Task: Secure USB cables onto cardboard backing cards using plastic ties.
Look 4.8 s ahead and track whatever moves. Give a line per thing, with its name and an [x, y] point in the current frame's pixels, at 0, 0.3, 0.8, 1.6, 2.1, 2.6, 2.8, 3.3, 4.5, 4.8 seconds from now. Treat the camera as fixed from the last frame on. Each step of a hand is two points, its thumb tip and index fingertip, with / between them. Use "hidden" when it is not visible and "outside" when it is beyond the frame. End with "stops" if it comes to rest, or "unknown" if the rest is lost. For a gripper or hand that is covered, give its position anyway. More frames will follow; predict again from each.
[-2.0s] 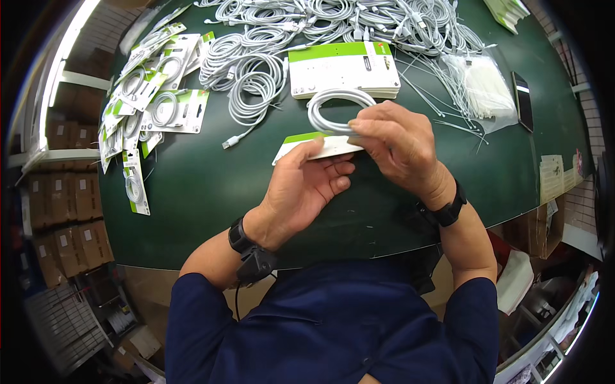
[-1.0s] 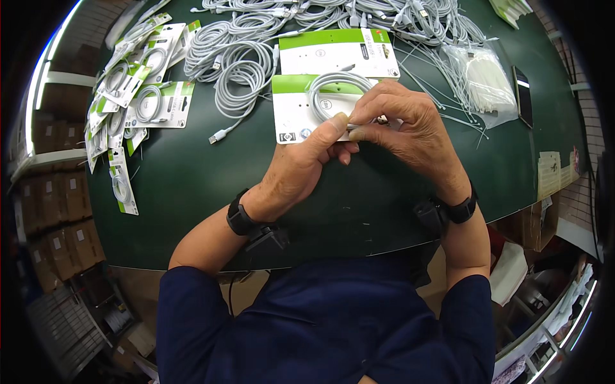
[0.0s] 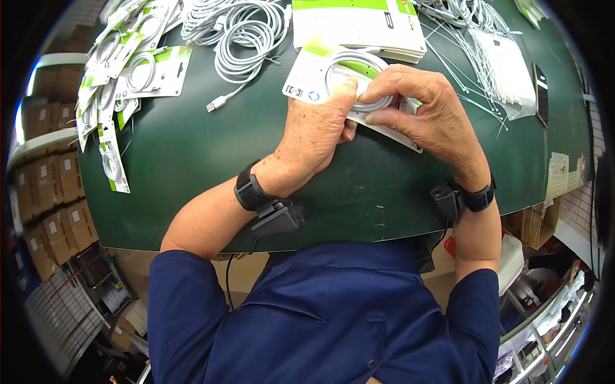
green and white backing card: [353, 93] [350, 89] [344, 40] [346, 47] [357, 59] [366, 70] [372, 77] [408, 166] [419, 201] [425, 220]
coiled white USB cable: [357, 82] [354, 81] [337, 38] [340, 47] [354, 64] [367, 77] [373, 85] [424, 185] [475, 214] [482, 237]
white plastic zip tie: hidden hidden hidden hidden hidden hidden [461, 61] [452, 50] [473, 70] [493, 132]
left hand: [355, 81]/[355, 75] [350, 88]/[347, 77] [334, 42]/[324, 25] [334, 49]/[317, 30] [346, 63]/[335, 48] [356, 81]/[347, 50] [362, 81]/[352, 53] [384, 164]/[419, 139] [390, 187]/[429, 175] [385, 212]/[437, 202]
right hand: [374, 120]/[366, 98] [374, 123]/[366, 105] [429, 65]/[443, 49] [435, 66]/[439, 59] [446, 60]/[446, 60] [453, 54]/[452, 54] [460, 46]/[460, 43] [457, 40]/[449, 32] [469, 65]/[465, 60] [458, 140]/[476, 124]

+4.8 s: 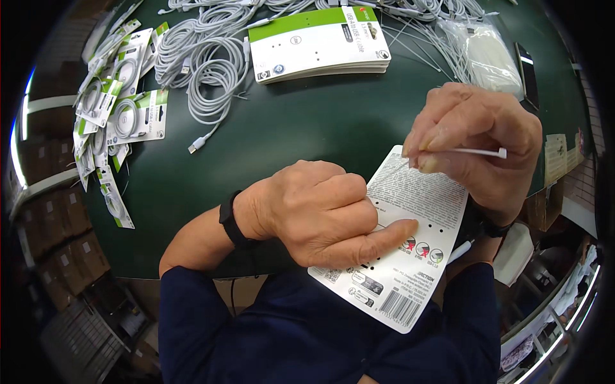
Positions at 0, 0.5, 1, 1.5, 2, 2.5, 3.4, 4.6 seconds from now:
green and white backing card: [399, 240] [395, 241] [392, 245] [393, 240] [357, 77] [362, 25] [358, 18] [359, 25]
coiled white USB cable: [459, 252] [460, 248] [460, 244] [458, 237] [375, 105] [358, 28] [364, 29] [362, 33]
white plastic zip tie: [456, 151] [441, 168] [409, 195] [408, 187] [349, 152] [356, 88] [363, 102] [368, 123]
left hand: [361, 234]/[407, 222] [369, 230]/[406, 214] [369, 228]/[401, 213] [366, 219]/[400, 207] [366, 122]/[362, 97] [351, 32]/[338, 24] [363, 45]/[358, 29] [358, 37]/[343, 21]
right hand: [418, 164]/[434, 146] [407, 181]/[422, 166] [397, 199]/[398, 195] [396, 197]/[398, 192] [491, 58]/[503, 46] [389, 89]/[370, 75] [369, 103]/[365, 102] [362, 106]/[369, 103]

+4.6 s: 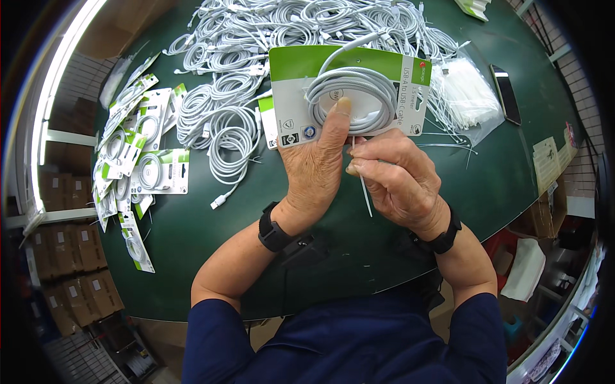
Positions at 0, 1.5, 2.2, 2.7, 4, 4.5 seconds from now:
green and white backing card: [348, 94] [355, 98] [351, 94] [360, 105] stops
coiled white USB cable: [351, 101] [361, 105] [354, 96] [364, 111] stops
white plastic zip tie: [361, 178] [360, 130] [359, 127] [371, 146] [371, 151] [367, 145]
left hand: [347, 106]/[335, 91] [358, 113]/[361, 113] [355, 106]/[351, 99] [356, 113]/[347, 102] [363, 117]/[353, 105] [360, 121]/[353, 110]
right hand: [356, 164]/[359, 162] [381, 137]/[366, 122] [366, 122]/[364, 120] [383, 140]/[384, 144] [376, 153]/[374, 149] [376, 143]/[371, 136]

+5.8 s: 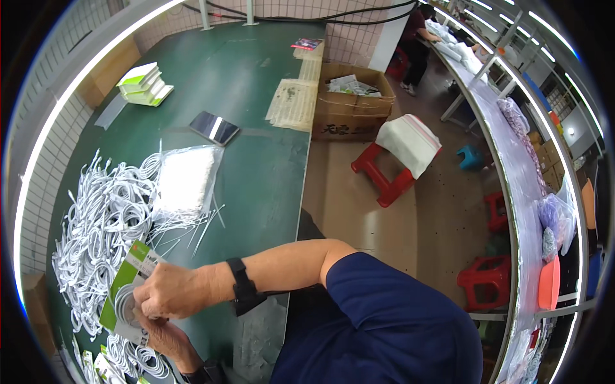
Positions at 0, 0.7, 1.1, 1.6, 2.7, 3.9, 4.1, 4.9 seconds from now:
green and white backing card: [134, 291] [164, 288] [161, 287] [168, 285] [163, 281] [176, 290] [174, 289] [175, 302]
coiled white USB cable: [129, 304] [170, 297] [171, 293] [171, 286] [155, 281] [180, 296] [175, 296] [177, 308]
left hand: [138, 312]/[135, 297] [164, 300]/[157, 293] [166, 297]/[161, 289] [170, 294]/[164, 284] [158, 295]/[162, 281] [186, 302]/[171, 289] [181, 301]/[167, 289] [158, 328]/[127, 330]
right hand: [158, 316]/[160, 310] [205, 255]/[197, 259] [204, 245]/[195, 254] [205, 289]/[180, 272] [190, 266]/[180, 265] [159, 277]/[165, 272] [155, 257]/[159, 254] [178, 287]/[171, 278]

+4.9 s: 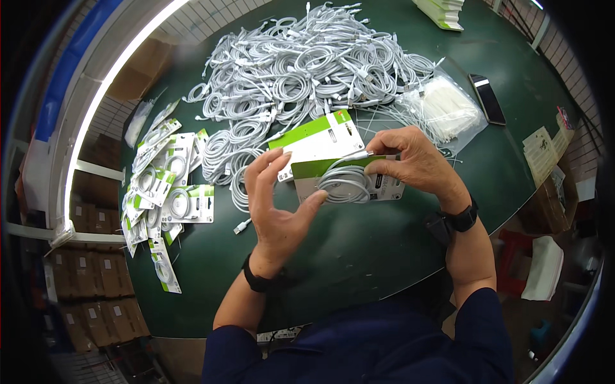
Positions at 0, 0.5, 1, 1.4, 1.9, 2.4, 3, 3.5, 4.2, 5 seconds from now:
green and white backing card: [348, 179] [350, 187] [348, 184] [346, 183] [348, 182] [347, 180] [347, 180] [347, 181] [368, 192] [376, 199]
coiled white USB cable: [344, 184] [346, 193] [349, 185] [347, 182] [350, 184] [349, 184] [349, 184] [349, 186] [366, 199] [372, 203]
left hand: [315, 182]/[280, 152] [344, 191]/[341, 166] [341, 185]/[340, 167] [339, 183]/[342, 169] [337, 184]/[337, 180] [332, 183]/[336, 179] [330, 186]/[333, 179] [331, 187]/[335, 181] [346, 200]/[350, 195] [351, 206]/[357, 201]
right hand: [368, 172]/[369, 159] [361, 178]/[360, 165] [354, 182]/[344, 162] [358, 173]/[358, 166] [364, 173]/[372, 170] [364, 171]/[372, 168] [361, 176]/[366, 169] [362, 175]/[365, 167] [389, 140]/[392, 131] [377, 136]/[373, 131]

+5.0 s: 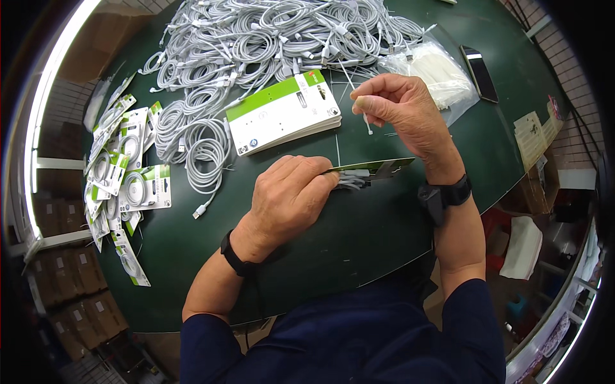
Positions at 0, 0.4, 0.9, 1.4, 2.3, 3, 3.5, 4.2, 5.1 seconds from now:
green and white backing card: [354, 176] [350, 174] [354, 180] [356, 178] [357, 179] [360, 180] [362, 183] [323, 178] [338, 186]
coiled white USB cable: [350, 180] [347, 179] [351, 186] [355, 184] [353, 185] [357, 186] [357, 192] [323, 176] [335, 186]
white plastic zip tie: [357, 98] [363, 90] [368, 121] [361, 112] [338, 143] [352, 191] [352, 184] [310, 138] [323, 142]
left hand: [324, 182]/[332, 178] [322, 181]/[328, 178] [326, 188]/[333, 184] [326, 186]/[334, 181] [330, 186]/[331, 184] [330, 189]/[338, 185] [333, 189]/[337, 190] [310, 164]/[312, 152] [322, 171]/[322, 163]
right hand: [357, 102]/[352, 96] [356, 104]/[352, 100] [354, 96]/[351, 101] [355, 93]/[351, 94] [332, 129]/[335, 129] [343, 161]/[342, 157] [339, 173]/[334, 164] [335, 157]/[326, 150] [328, 149]/[324, 139]

